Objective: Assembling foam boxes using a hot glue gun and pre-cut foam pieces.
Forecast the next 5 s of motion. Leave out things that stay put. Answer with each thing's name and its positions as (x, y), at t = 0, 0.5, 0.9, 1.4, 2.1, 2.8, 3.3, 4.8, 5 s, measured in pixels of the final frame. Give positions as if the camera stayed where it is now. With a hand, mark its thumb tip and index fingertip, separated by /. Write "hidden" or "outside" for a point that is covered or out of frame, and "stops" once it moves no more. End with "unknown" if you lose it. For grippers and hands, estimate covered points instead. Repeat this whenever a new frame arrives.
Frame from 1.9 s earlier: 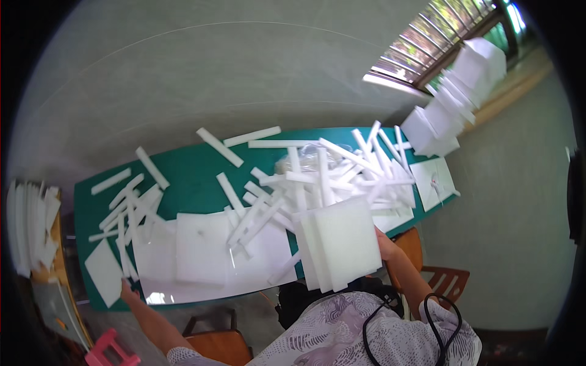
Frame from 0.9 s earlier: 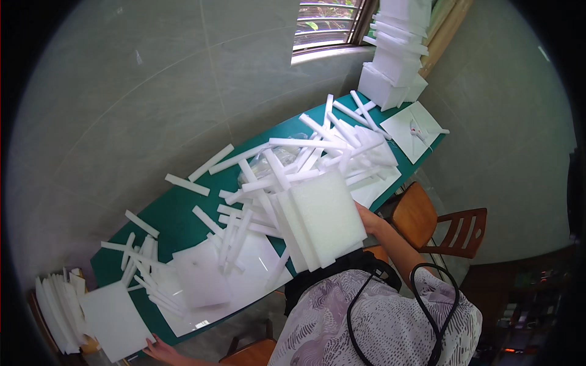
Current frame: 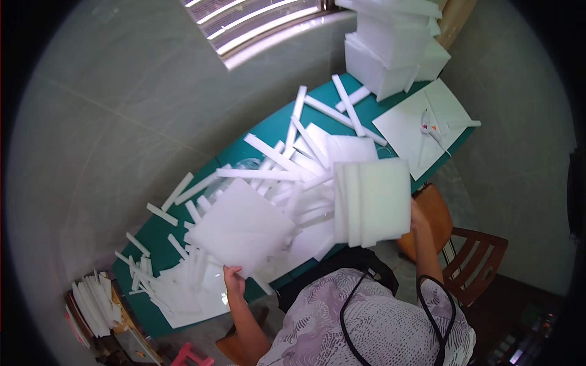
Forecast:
large white foam sheet: (240, 228) (266, 210) (276, 204) (278, 192) (288, 188) stops
stack of white foam panels: (373, 201) (417, 181) (418, 193) (409, 197) (398, 194) (388, 192) (376, 188) (394, 178) (407, 173)
left hand: (239, 267)/(231, 250) (255, 253)/(249, 238) (257, 244)/(250, 228) (254, 223)/(248, 219) (274, 220)/(258, 219) (296, 213)/(286, 206) (347, 209)/(333, 192) (387, 198)/(358, 169) (398, 197)/(376, 164)
right hand: (399, 191)/(391, 185) (434, 187)/(426, 183) (437, 199)/(430, 195) (429, 200)/(429, 184) (418, 189)/(414, 177) (409, 185)/(404, 173) (396, 185)/(393, 167) (420, 183)/(415, 167) (428, 181)/(422, 167)

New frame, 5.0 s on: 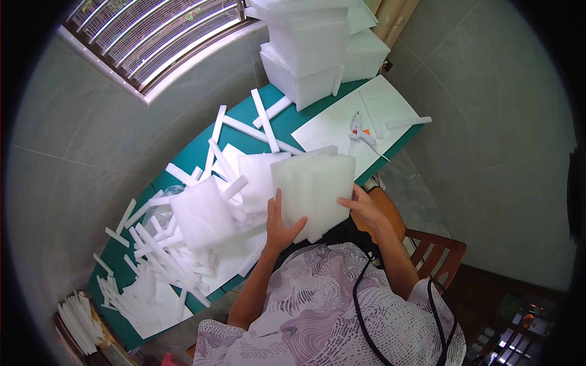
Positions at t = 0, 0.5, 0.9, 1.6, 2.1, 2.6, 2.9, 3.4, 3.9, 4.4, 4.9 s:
stack of white foam panels: (313, 193) (322, 165) (327, 150) (346, 118) (327, 117) (318, 124) (316, 129) (315, 129) (318, 126) stops
small white foam panel: hidden hidden hidden (282, 169) (281, 166) (290, 173) (291, 174) (288, 175) (294, 164) stops
left hand: (302, 219)/(275, 188) (302, 173)/(284, 160) (301, 168)/(292, 168) (290, 178)/(277, 183) (293, 178)/(279, 182) (300, 183)/(291, 186) (302, 183)/(293, 184) (300, 185)/(287, 183) (295, 171)/(275, 161) (297, 163)/(280, 146) (296, 164)/(280, 147)
right hand: (338, 200)/(337, 182) (345, 160)/(338, 152) (345, 135)/(336, 135) (360, 117)/(355, 113) (345, 123)/(339, 118) (336, 131)/(331, 120) stops

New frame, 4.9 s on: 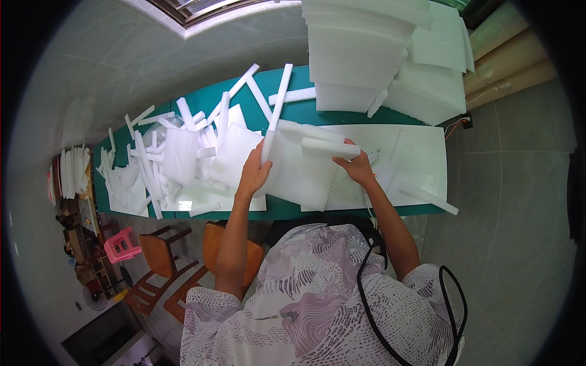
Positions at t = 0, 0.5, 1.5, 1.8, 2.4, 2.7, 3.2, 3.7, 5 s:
stack of white foam panels: (321, 142) (322, 139) (396, 157) (402, 153) stops
small white foam panel: (267, 157) (266, 157) (277, 181) (284, 183) (288, 190) (284, 195) (273, 192) (294, 193) (276, 194)
white hot glue gun: (374, 159) (374, 159) (374, 159) (374, 159) (359, 174) (352, 176) (362, 198) (384, 175) (350, 160)
left hand: (269, 162)/(266, 137) (264, 163)/(264, 141) (263, 174)/(267, 170) (270, 177)/(275, 173) (278, 180)/(283, 174) (276, 182)/(281, 176) (262, 184)/(266, 170) (286, 183)/(289, 177) (267, 189)/(267, 180)
right hand: (333, 159)/(337, 140) (337, 157)/(342, 140) (416, 162)/(412, 158) (421, 158)/(428, 157) (364, 185)/(371, 173) (368, 188)/(371, 172) (379, 211)/(384, 195) (382, 191)/(383, 176) (351, 169)/(352, 167)

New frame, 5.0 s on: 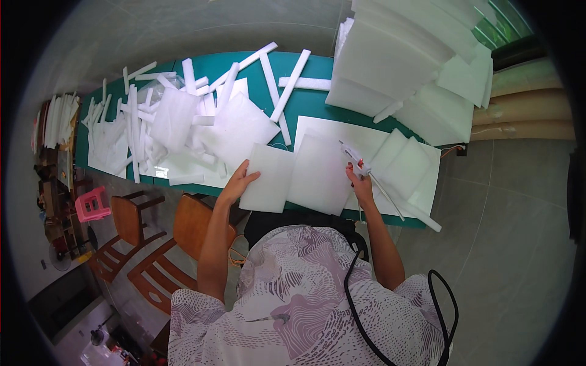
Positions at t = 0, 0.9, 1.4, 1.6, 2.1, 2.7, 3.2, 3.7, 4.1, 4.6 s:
small white foam panel: (267, 178) (251, 175) stops
white hot glue gun: (356, 161) (355, 160) (363, 161) (353, 161) (353, 169) (347, 170) (345, 179) (346, 178) (325, 161) (323, 157)
left hand: (259, 172)/(260, 162) (302, 160)/(289, 151) (312, 161)/(300, 152) (308, 162)/(297, 154) (308, 164)/(297, 143) (306, 172)/(296, 154) (308, 185)/(307, 170) (305, 194)/(304, 184) stops
right hand: (347, 169)/(347, 167) (347, 168)/(348, 167) (354, 168)/(355, 167) (348, 168)/(349, 165) (346, 175)/(350, 173) (345, 183)/(342, 181) (348, 179)/(345, 174) (343, 178)/(340, 169) (325, 163)/(327, 155) (325, 160)/(328, 157)

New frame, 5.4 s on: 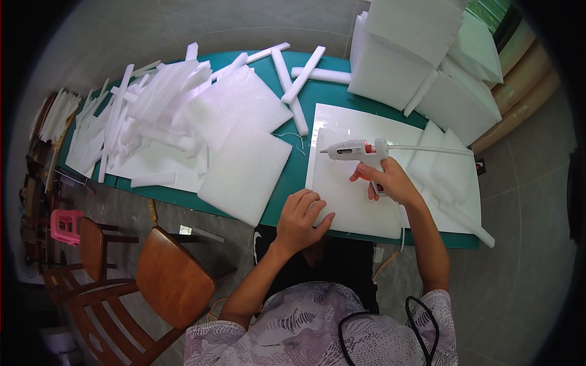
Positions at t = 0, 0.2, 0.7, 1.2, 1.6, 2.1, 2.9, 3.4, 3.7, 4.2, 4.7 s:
small white foam panel: (245, 172) (245, 172) (245, 172) (245, 172) (245, 172) (245, 172) (245, 172) (270, 158) (300, 155) (318, 154) (326, 153)
white hot glue gun: (360, 152) (361, 158) (361, 165) (360, 171) (362, 172) (362, 192) (358, 204) (384, 174) (387, 170) (385, 170) (390, 168)
left hand: (328, 214)/(325, 201) (329, 214)/(325, 204) (328, 215)/(323, 208) (323, 219)/(317, 214) (320, 218)/(313, 218) (308, 221)/(305, 219) (219, 187)/(190, 178) (241, 184)/(220, 160) (279, 179)/(265, 149) (305, 185)/(301, 151) (316, 190)/(318, 157)
right hand: (361, 164)/(357, 164) (362, 172)/(357, 168) (362, 181)/(357, 174) (361, 187)/(356, 181) (363, 188)/(359, 186) (364, 207)/(356, 199) (362, 221)/(356, 213) (386, 188)/(372, 191) (390, 180)/(375, 185) stops

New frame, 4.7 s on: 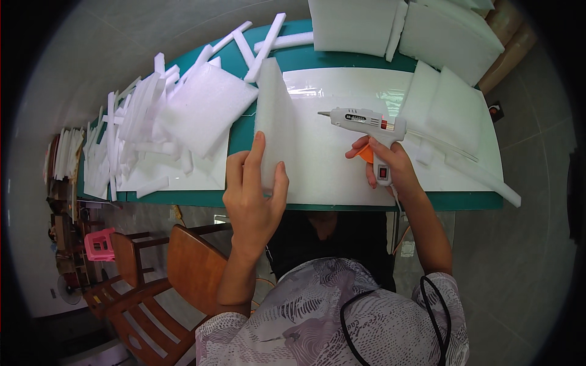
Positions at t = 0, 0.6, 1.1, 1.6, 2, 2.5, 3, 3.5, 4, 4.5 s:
small white foam panel: (274, 126) (276, 126) (274, 132) (281, 152) (279, 148) (280, 147) (280, 134) (287, 132) (285, 133) (282, 131)
left hand: (276, 167)/(261, 134) (272, 157)/(264, 133) (273, 113)/(278, 79) (279, 112)/(285, 73) (275, 113)/(277, 73) (270, 121)/(275, 75) (274, 109)/(288, 82) (272, 106)/(281, 80) (268, 106)/(278, 80) (267, 106)/(278, 80)

